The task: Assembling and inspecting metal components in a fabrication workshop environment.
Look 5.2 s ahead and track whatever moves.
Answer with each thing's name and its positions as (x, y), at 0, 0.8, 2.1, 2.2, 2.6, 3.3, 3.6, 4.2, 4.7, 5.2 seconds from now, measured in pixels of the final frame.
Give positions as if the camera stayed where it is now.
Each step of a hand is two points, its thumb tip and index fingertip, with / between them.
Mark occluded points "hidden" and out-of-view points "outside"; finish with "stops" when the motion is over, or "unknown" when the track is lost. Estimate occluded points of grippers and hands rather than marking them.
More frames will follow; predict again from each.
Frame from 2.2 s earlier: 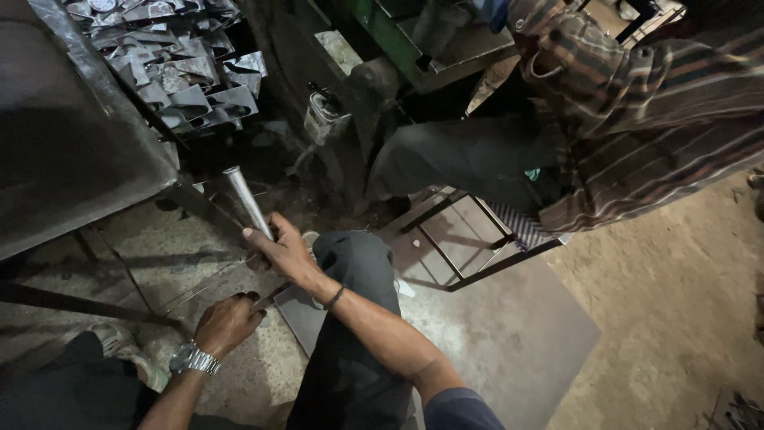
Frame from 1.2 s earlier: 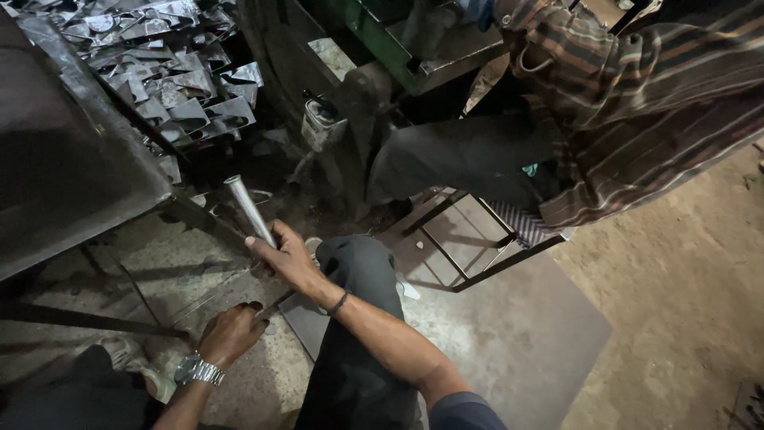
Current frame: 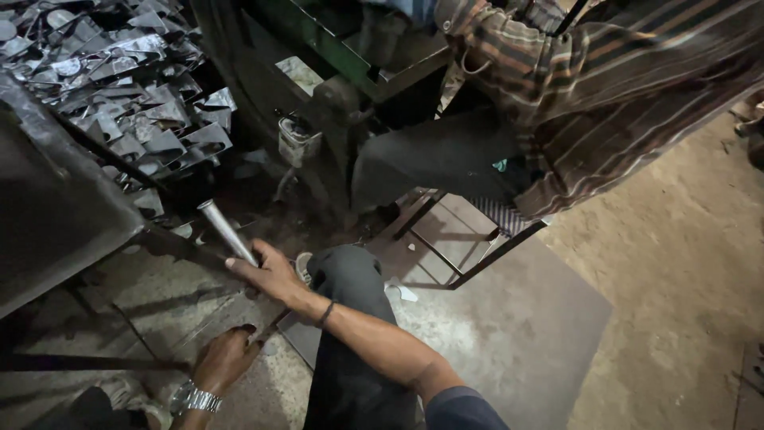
flat metal file: (267, 328) (270, 325) (269, 321) (270, 320) (271, 318) stops

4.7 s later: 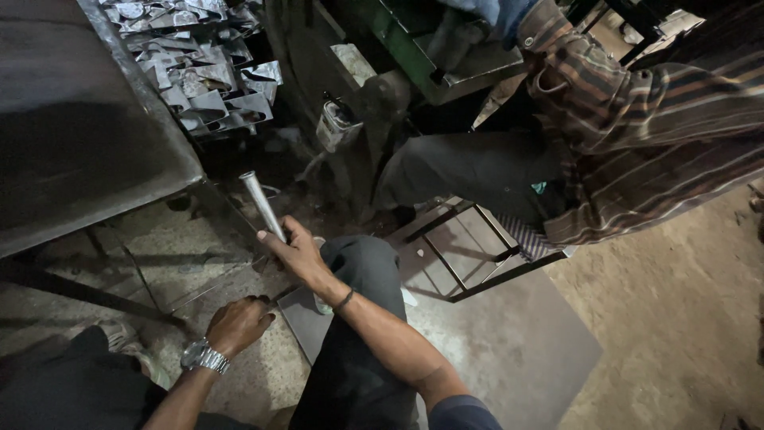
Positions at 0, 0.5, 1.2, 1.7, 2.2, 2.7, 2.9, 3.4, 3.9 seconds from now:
shiny metal tube: (264, 209) (262, 209) (261, 211) (260, 212) (250, 217) stops
flat metal file: (282, 295) (282, 294) (282, 297) (281, 298) (276, 309) (269, 316) stops
left hand: (271, 319)/(263, 312) (270, 318)/(267, 310) (274, 320)/(270, 309) (272, 321)/(267, 311) (265, 328)/(263, 320) stops
right hand: (260, 234)/(269, 238) (258, 235)/(269, 238) (258, 236)/(270, 240) (257, 239)/(269, 241) (246, 246)/(256, 244) (245, 249)/(252, 248) stops

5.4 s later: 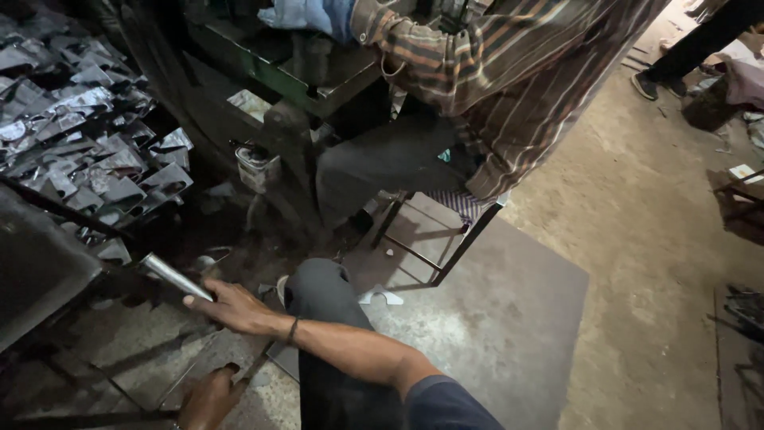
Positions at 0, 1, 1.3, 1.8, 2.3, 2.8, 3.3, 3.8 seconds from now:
shiny metal tube: (180, 281) (175, 285) (175, 284) (176, 282) (176, 280) (178, 278) (181, 272) (196, 252)
right hand: (186, 301)/(205, 308) (183, 308)/(195, 312) (182, 307)/(196, 310) (183, 306)/(194, 304) (185, 303)/(198, 305) (187, 301)/(201, 305) (190, 294)/(205, 297) (202, 273)/(213, 281)

